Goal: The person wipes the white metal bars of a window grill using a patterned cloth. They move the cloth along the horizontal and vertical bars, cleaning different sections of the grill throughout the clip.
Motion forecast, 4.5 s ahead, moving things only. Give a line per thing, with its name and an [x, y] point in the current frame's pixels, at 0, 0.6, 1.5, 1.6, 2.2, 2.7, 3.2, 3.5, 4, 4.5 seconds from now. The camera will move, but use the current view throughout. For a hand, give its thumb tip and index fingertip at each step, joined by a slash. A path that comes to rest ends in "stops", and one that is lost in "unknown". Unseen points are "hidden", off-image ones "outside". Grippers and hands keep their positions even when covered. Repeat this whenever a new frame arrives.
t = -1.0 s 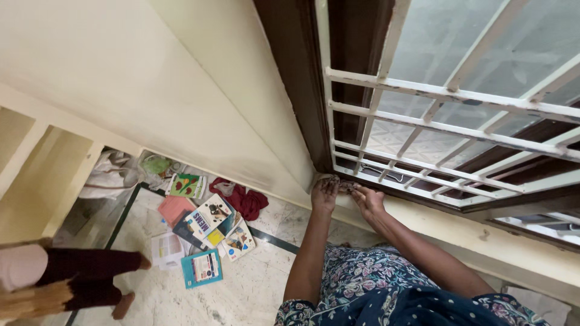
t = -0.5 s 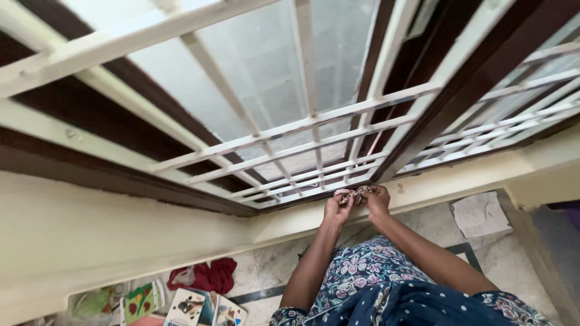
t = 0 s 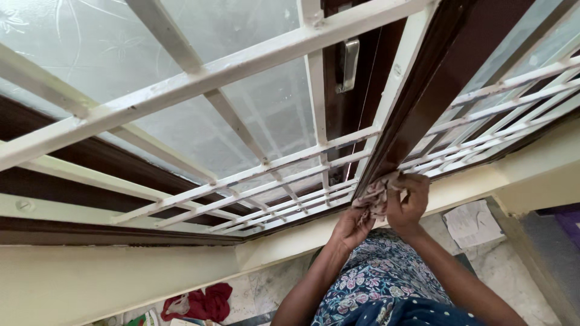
patterned cloth: [376, 196] [357, 214] [399, 160] [382, 170] [338, 194] [265, 213] [226, 196] [281, 179] [322, 141] [181, 185]
left hand: [365, 206]/[369, 198] [355, 211]/[363, 209] [375, 197]/[376, 177] [367, 198]/[370, 186] [327, 222]/[310, 190] [257, 237]/[245, 213] [206, 204]/[206, 199] [261, 185]/[264, 182] [294, 152]/[293, 145] [164, 197]/[165, 187]
right hand: [391, 184]/[396, 182] [360, 207]/[354, 199] [367, 158]/[371, 156] [357, 170]/[358, 166] [344, 184]/[341, 178] [282, 192]/[267, 194] [252, 196]/[241, 186] [311, 187]/[302, 174] [352, 147]/[345, 142] [200, 190]/[197, 182]

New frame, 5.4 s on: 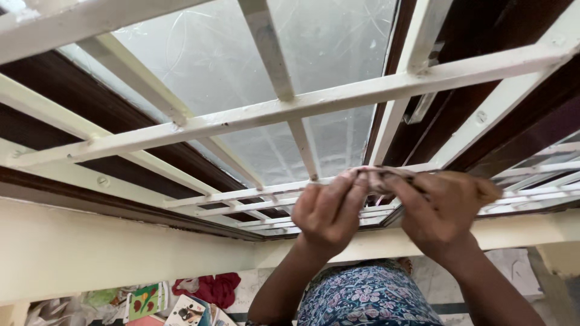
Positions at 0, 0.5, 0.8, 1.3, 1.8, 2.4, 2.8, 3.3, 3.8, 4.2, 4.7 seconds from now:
patterned cloth: [374, 178] [364, 191] [285, 204] [292, 203] [406, 208] [309, 219] [296, 222] [348, 228] [416, 232] [357, 231] [291, 230]
left hand: [365, 177]/[360, 175] [346, 200]/[351, 191] [264, 211]/[270, 201] [278, 212]/[280, 201] [391, 215]/[400, 205] [296, 227]/[303, 215] [282, 229]/[286, 218] [336, 231]/[338, 223] [402, 238]/[410, 224] [338, 240]/[348, 227] [282, 240]/[286, 226]
right hand: [398, 186]/[388, 175] [393, 198]/[379, 188] [304, 212]/[296, 197] [308, 213]/[300, 199] [429, 217]/[415, 204] [325, 228]/[315, 215] [308, 230]/[305, 219] [360, 237]/[354, 224] [431, 241]/[422, 223] [374, 240]/[363, 224] [306, 238]/[298, 225]

